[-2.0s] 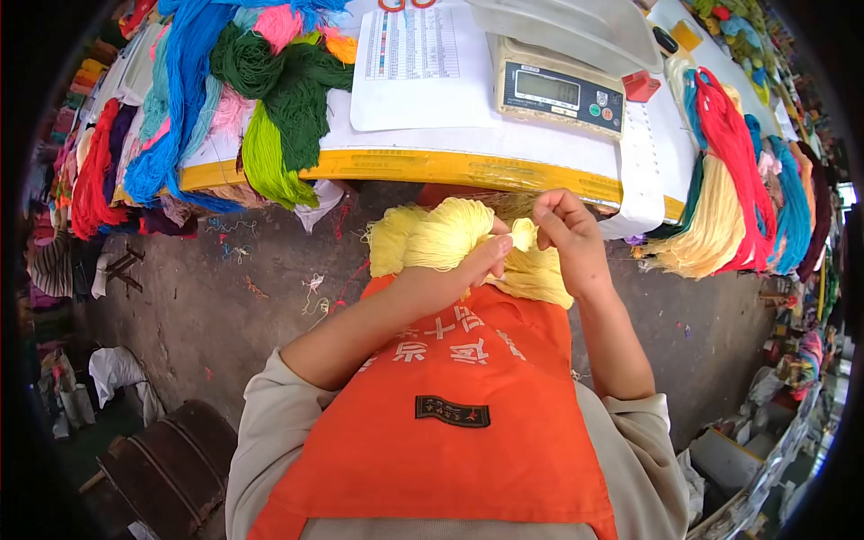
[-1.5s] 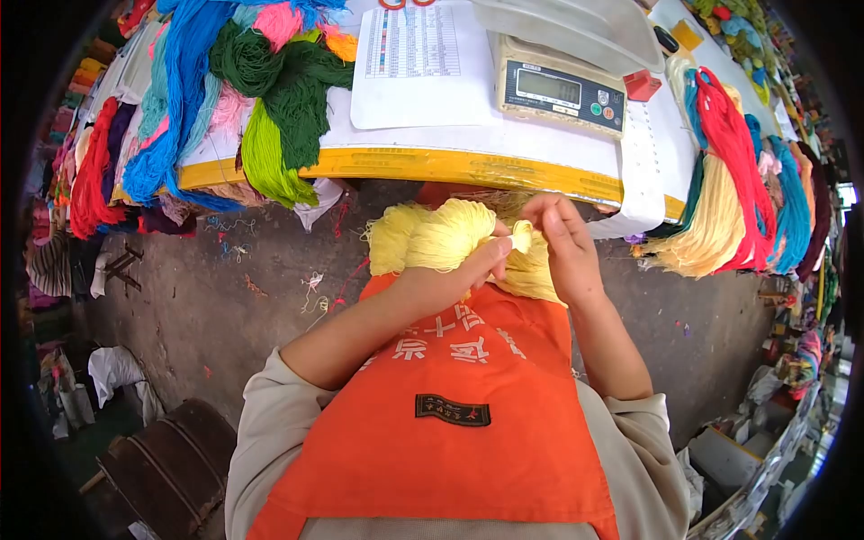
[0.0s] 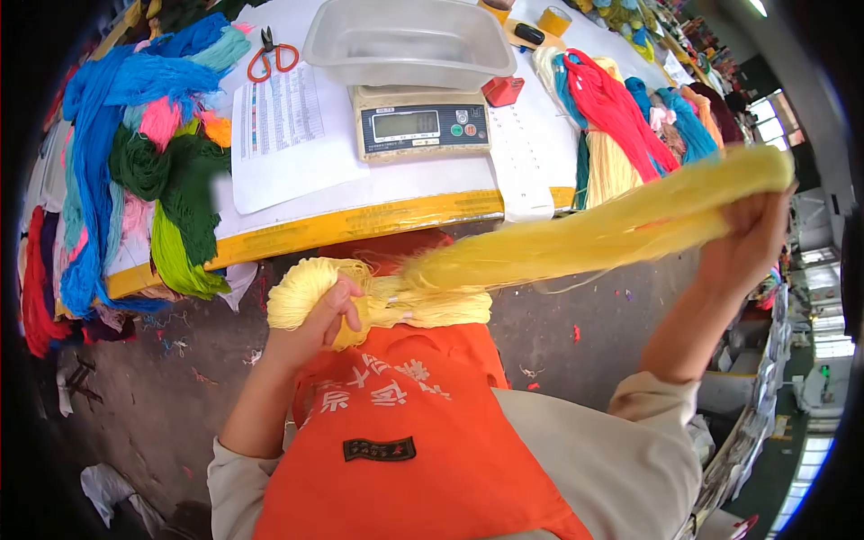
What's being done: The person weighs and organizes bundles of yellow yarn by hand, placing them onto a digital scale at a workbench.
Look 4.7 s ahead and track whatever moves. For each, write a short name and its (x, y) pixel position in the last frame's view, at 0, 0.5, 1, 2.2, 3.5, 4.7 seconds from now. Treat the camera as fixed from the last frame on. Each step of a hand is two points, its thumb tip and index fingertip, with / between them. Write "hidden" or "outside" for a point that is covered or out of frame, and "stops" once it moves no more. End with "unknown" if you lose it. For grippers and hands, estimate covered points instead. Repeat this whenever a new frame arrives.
yellow yarn bundle: (607, 227) (572, 159) (568, 158) (519, 309) hidden (370, 245)
yellow yarn bundle: (319, 297) (272, 300) (240, 316) (330, 319) (220, 291) (181, 315)
left hand: (342, 284)/(353, 293) (284, 280)/(297, 292) (181, 307)/(191, 307) (357, 378)/(369, 285) (273, 307)/(252, 212) (63, 301)/(68, 322)
right hand: (789, 186)/(765, 172) (645, 56)/(658, 47) (604, 96)/(612, 96) (565, 299)/(565, 277) (262, 303)/(267, 282) (502, 210)/(481, 202)

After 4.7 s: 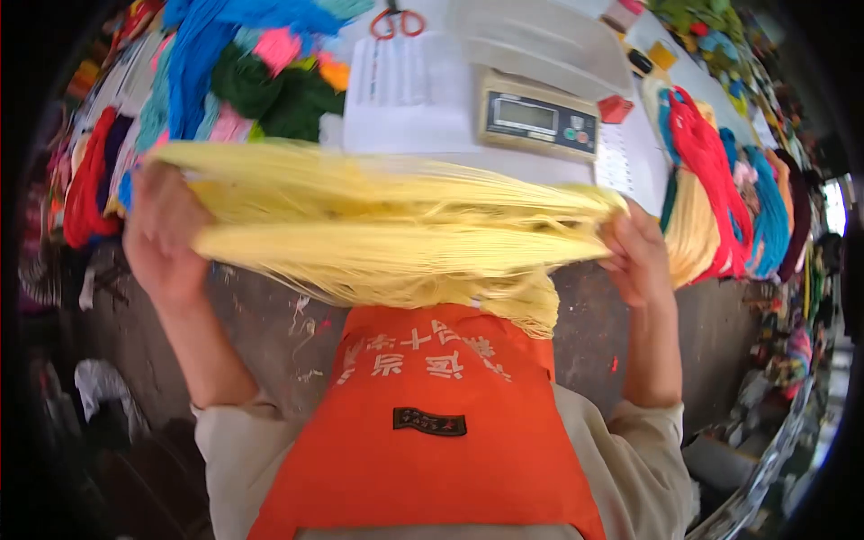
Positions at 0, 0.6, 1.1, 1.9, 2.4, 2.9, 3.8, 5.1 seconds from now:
yellow yarn bundle: (499, 209) (546, 286) (647, 138) (551, 38) (557, 47) stops
yellow yarn bundle: (297, 216) (215, 268) (238, 192) (278, 172) (283, 172) stops
left hand: (140, 173)/(140, 194) (65, 238)/(67, 246) (288, 119)/(297, 132) (335, 132)/(334, 136) (341, 134)/(338, 138) stops
right hand: (615, 214)/(595, 203) (679, 280)/(674, 294) unknown

